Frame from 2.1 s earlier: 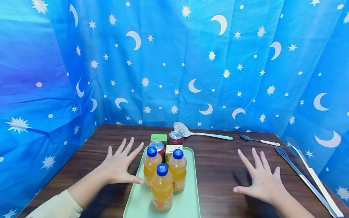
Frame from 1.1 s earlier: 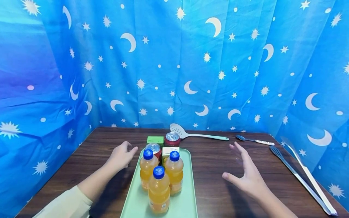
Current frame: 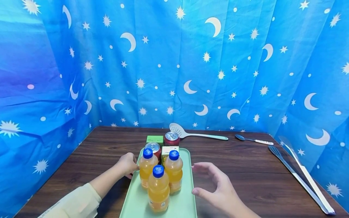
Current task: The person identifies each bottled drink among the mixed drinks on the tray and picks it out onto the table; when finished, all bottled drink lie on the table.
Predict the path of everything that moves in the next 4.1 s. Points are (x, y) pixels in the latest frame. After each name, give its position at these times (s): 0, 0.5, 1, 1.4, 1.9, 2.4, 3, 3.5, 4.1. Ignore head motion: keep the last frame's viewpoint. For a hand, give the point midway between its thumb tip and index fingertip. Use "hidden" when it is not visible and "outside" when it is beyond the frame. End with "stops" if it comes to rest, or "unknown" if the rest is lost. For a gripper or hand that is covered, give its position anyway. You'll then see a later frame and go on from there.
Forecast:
right hand: (195, 176) (183, 185) (174, 188) (168, 187) (164, 186) (161, 185) (160, 184) (160, 181) (160, 180)

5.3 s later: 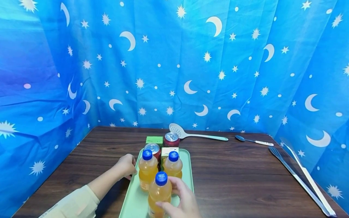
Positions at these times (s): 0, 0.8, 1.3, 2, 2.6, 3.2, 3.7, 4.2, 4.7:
orange drink bottle with blue cap: (160, 197) (173, 200) (187, 197) (204, 179) (213, 158) (215, 147) (215, 146) (214, 148) (213, 148)
right hand: (162, 185) (176, 189) (191, 187) (209, 170) (218, 151) (220, 140) (220, 140) (219, 141) (218, 142)

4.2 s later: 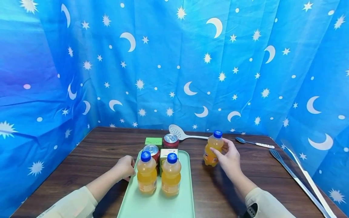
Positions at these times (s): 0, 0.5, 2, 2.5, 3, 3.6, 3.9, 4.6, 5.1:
right hand: (218, 143) (217, 144) (217, 144) (222, 146) (224, 149) (219, 153) (215, 155) (201, 158) (193, 160)

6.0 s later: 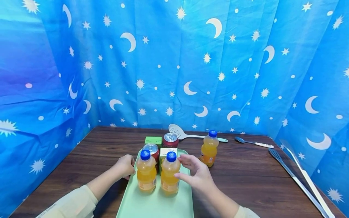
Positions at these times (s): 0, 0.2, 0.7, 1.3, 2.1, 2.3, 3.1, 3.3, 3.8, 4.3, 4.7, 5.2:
orange drink bottle with blue cap: (170, 174) (170, 174) (170, 174) (170, 174) (172, 172) (172, 172) (178, 179) (181, 181) (188, 181) (197, 179) (203, 175) (211, 169)
right hand: (179, 164) (177, 164) (173, 165) (172, 165) (174, 163) (175, 163) (180, 170) (183, 172) (192, 172) (201, 169) (206, 166) (214, 160)

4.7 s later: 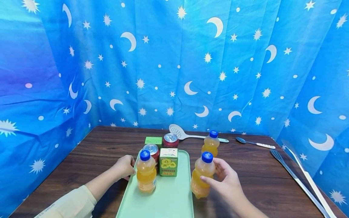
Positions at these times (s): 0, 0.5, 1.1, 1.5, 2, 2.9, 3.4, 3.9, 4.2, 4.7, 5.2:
orange drink bottle with blue cap: (203, 176) (211, 170) (216, 167) (218, 169) stops
right hand: (207, 167) (215, 161) (220, 158) (221, 159) (221, 161) (220, 162) (226, 160) (233, 155) (232, 155) (217, 163) (201, 170)

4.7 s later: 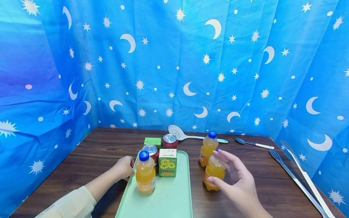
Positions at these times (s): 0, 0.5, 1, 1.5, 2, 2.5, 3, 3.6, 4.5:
right hand: (216, 162) (199, 170) (189, 171) (179, 170) (173, 166) (166, 164) (157, 163) (151, 164) (147, 163)

